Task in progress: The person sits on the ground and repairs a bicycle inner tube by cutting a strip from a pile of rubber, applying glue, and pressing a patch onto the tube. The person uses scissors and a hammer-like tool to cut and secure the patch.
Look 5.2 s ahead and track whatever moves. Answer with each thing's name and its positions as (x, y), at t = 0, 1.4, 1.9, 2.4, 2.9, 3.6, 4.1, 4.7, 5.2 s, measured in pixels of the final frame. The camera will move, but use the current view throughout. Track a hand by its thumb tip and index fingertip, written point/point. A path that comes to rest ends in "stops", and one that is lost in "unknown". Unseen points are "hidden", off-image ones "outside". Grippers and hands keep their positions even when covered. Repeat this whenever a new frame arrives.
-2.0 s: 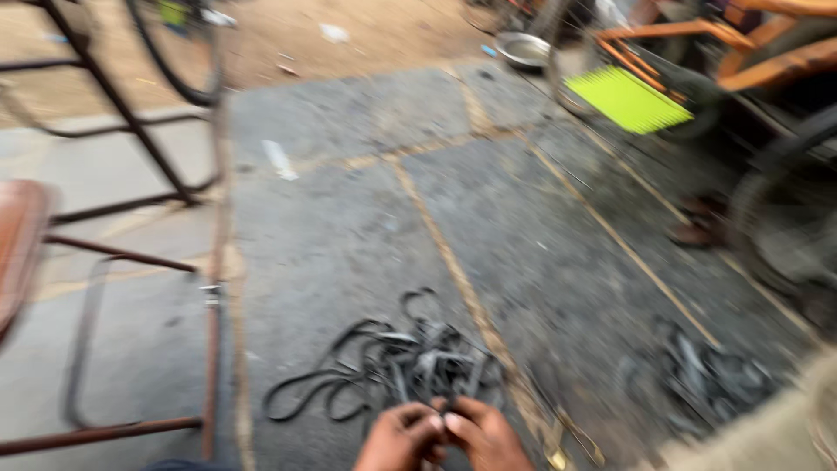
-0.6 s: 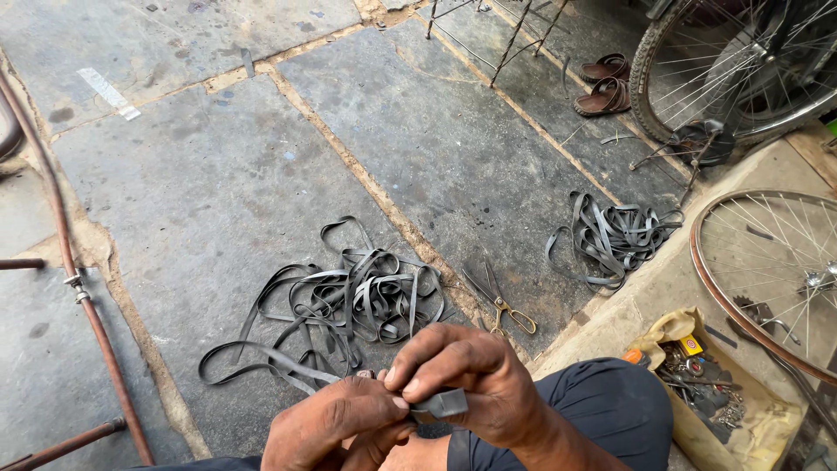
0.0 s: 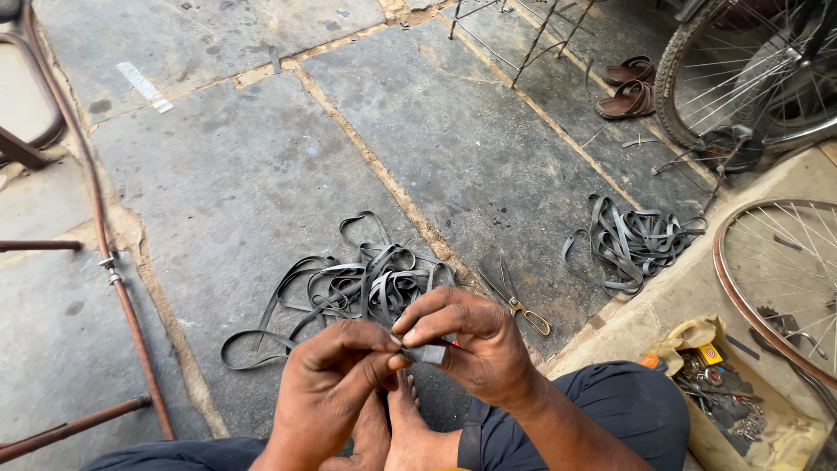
brass-handled scissors: (513, 302) (513, 302) (513, 302) (513, 302) (513, 302) (509, 291) (482, 254) (374, 337) (372, 337)
long dark grey rubber strip: (418, 351) (380, 329) (382, 332) (374, 340) (239, 326) (373, 371) (378, 379) (369, 370) (368, 373)
left hand: (395, 360)/(393, 352) (364, 342)/(379, 331) (366, 346)/(379, 333) (374, 334)/(374, 336) (223, 320)/(222, 322) (371, 377)/(368, 368) (376, 374)/(370, 362) (370, 380)/(359, 365) (371, 380)/(362, 365)
right hand: (415, 354)/(413, 342) (388, 332)/(392, 325) (388, 335)/(394, 326) (388, 329)/(395, 302) (519, 290)/(522, 280) (507, 305)/(512, 304) (492, 253)/(485, 257) (392, 362)/(399, 351) (390, 364)/(401, 356)

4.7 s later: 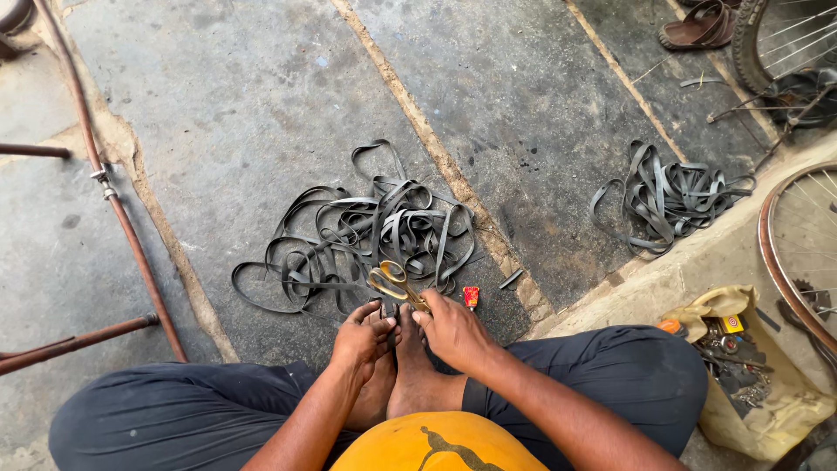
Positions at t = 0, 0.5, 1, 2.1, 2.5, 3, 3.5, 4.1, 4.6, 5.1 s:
brass-handled scissors: (407, 290) (402, 289) (388, 299) (390, 307) (385, 302) (391, 305) (404, 298) (570, 272) stops
long dark grey rubber strip: (388, 310) (388, 313) (389, 309) (389, 315) (391, 310) (390, 313) (392, 309) (358, 267) (435, 225) (502, 176)
left hand: (389, 321)/(377, 304) (390, 322)/(380, 304) (390, 320)/(381, 305) (393, 318)/(387, 304) (394, 319)/(387, 304) (393, 322)/(387, 304) (394, 323)/(385, 304) (358, 281)/(351, 260) (381, 275)/(385, 267) (397, 262)/(401, 260)
right hand: (418, 311)/(425, 300) (415, 313)/(426, 305) (410, 321)/(419, 312) (414, 322)/(424, 316) (410, 322)/(418, 315) (415, 319)/(424, 311) (416, 322)/(426, 315) (486, 259)/(487, 254) (502, 162)/(491, 165) (628, 86)/(609, 86)

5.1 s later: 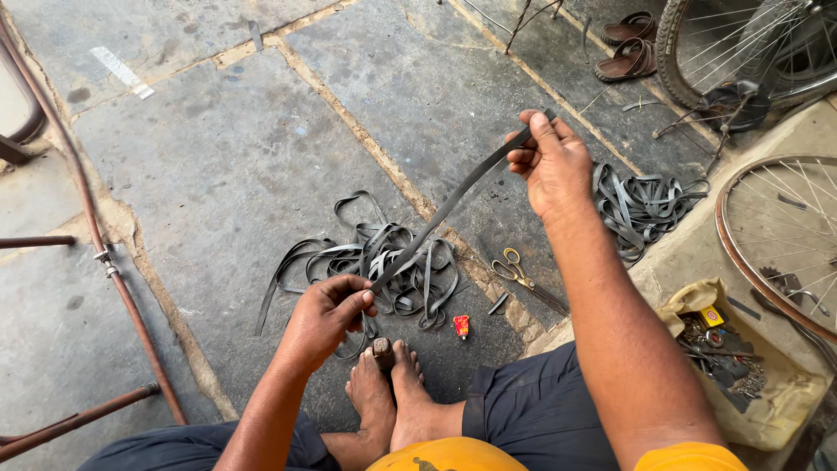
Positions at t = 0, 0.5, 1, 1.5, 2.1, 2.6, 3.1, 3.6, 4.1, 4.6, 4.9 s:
long dark grey rubber strip: (451, 203) (418, 213) (389, 259) (429, 219) (374, 287) (425, 224) (379, 284) (409, 238) (414, 229) (416, 234) (407, 234)
left hand: (369, 292)/(374, 290) (356, 292)/(362, 284) (360, 302)/(362, 279) (351, 297)/(359, 293) (369, 303)/(369, 270) (351, 295)/(361, 289) (360, 296)/(365, 278) (364, 306)/(372, 293) (343, 299)/(354, 297) (386, 299)/(380, 257) (404, 283)/(406, 274)
right hand: (541, 114)/(527, 117) (476, 173)/(468, 177) (417, 216)/(411, 220) (512, 142)/(499, 146) (383, 256)/(384, 268) (502, 152)/(489, 155) (421, 242)/(408, 271) (461, 176)/(453, 182) (494, 155)/(483, 160) (438, 183)/(426, 191) (415, 183)/(406, 193)

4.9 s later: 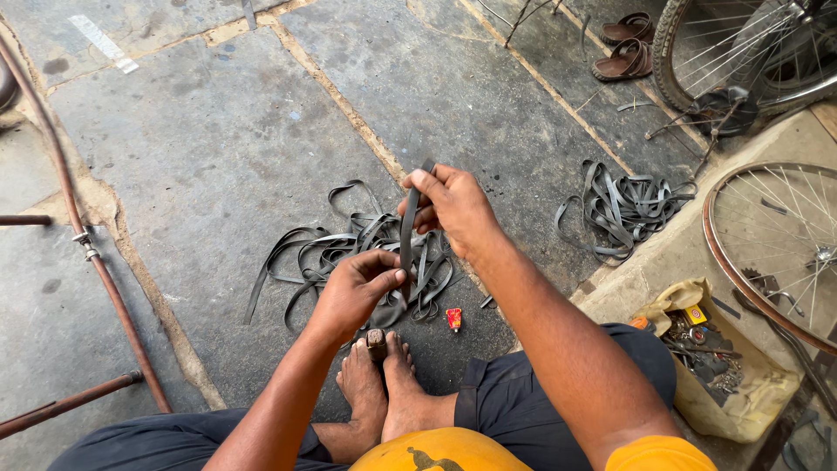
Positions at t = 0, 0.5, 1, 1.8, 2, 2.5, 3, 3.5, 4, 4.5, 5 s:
brass-handled scissors: (519, 270) (519, 270) (519, 270) (519, 270) (519, 270) (519, 270) (519, 270) (519, 270) (519, 270) (519, 270) (507, 236)
long dark grey rubber strip: (408, 226) (389, 258) (392, 265) (387, 263) (385, 259) (384, 262) (384, 262) (384, 267) (387, 263) (327, 246) (362, 262)
left hand: (403, 275)/(404, 266) (385, 268)/(386, 257) (390, 276)/(389, 260) (376, 256)/(395, 258) (385, 267)/(391, 256) (389, 270)/(387, 254) (395, 274)/(390, 255) (390, 276)/(389, 262) (388, 273)/(388, 264) (335, 257)/(331, 246) (372, 270)/(367, 257)
right hand: (418, 175)/(407, 185) (407, 232)/(400, 222) (394, 263)/(392, 251) (399, 264)/(394, 259) (406, 281)/(397, 271) (403, 274)/(399, 276) (404, 276)/(402, 273) (403, 283)/(403, 273) (406, 283)/(400, 268) (504, 262)/(507, 255) (512, 261)/(513, 260)

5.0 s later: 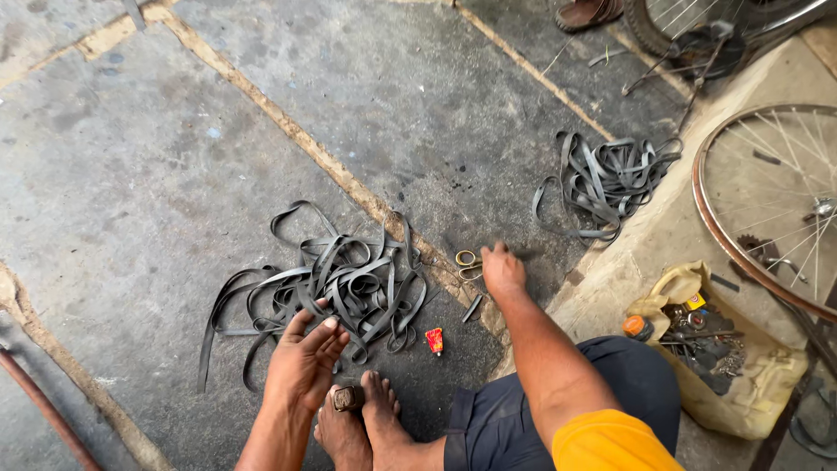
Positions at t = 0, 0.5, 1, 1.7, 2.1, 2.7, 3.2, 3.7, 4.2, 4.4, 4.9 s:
brass-handled scissors: (476, 268) (494, 257) (481, 272) (356, 420) (372, 405) (374, 372) (474, 255) (503, 277) stops
long dark grey rubber strip: (318, 311) (332, 302) (318, 304) (310, 300) (317, 302) (318, 295) (331, 294) (353, 315) (308, 298) (362, 248) (685, 107)
left hand: (330, 321)/(324, 303) (344, 311)/(337, 293) (329, 317)/(323, 297) (319, 312)/(308, 291) (333, 315)/(320, 294) (334, 312)/(322, 295) (315, 300)/(328, 297) (341, 316)/(352, 323) (194, 337)/(212, 341) (269, 325)/(295, 321) (299, 332)/(313, 327)
right hand: (491, 259)/(492, 256) (483, 272)/(497, 261) (470, 279)/(481, 279) (366, 394)/(393, 339) (369, 393)/(394, 342) (387, 365)/(397, 340) (459, 277)/(485, 272) (383, 317)/(379, 275) (405, 300)/(409, 287) (427, 263)/(427, 253) (753, 63)/(764, 54)

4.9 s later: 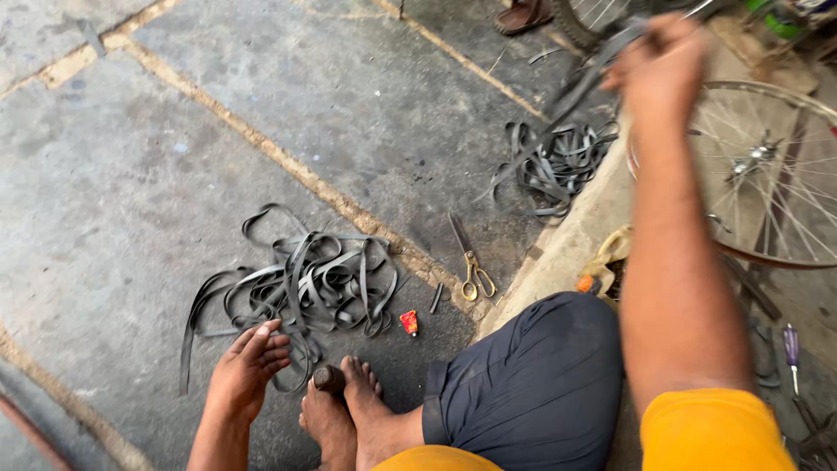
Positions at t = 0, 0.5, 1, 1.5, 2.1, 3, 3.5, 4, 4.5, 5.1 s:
long dark grey rubber strip: (582, 85) (537, 167) stops
long dark grey rubber strip: (379, 249) (379, 249) (379, 249) (378, 280) (288, 317) (285, 333) (271, 339) (216, 345) (295, 325) (249, 307)
left hand: (263, 329)/(277, 324) (271, 338)/(283, 334) (282, 343)/(292, 341) (279, 337)/(285, 330) (286, 320)/(283, 313) (285, 335)/(293, 318) (115, 355)/(112, 353) outside (292, 323)/(295, 329) (72, 365)/(85, 362)
right hand: (624, 43)/(629, 34) (492, 212)/(500, 200) (397, 279)/(392, 271) (387, 255)/(391, 257) (300, 309)/(288, 300) (295, 336)/(290, 338) (354, 303)/(362, 305) (413, 255)/(417, 257) (309, 336)/(311, 325) (395, 256)/(396, 257)

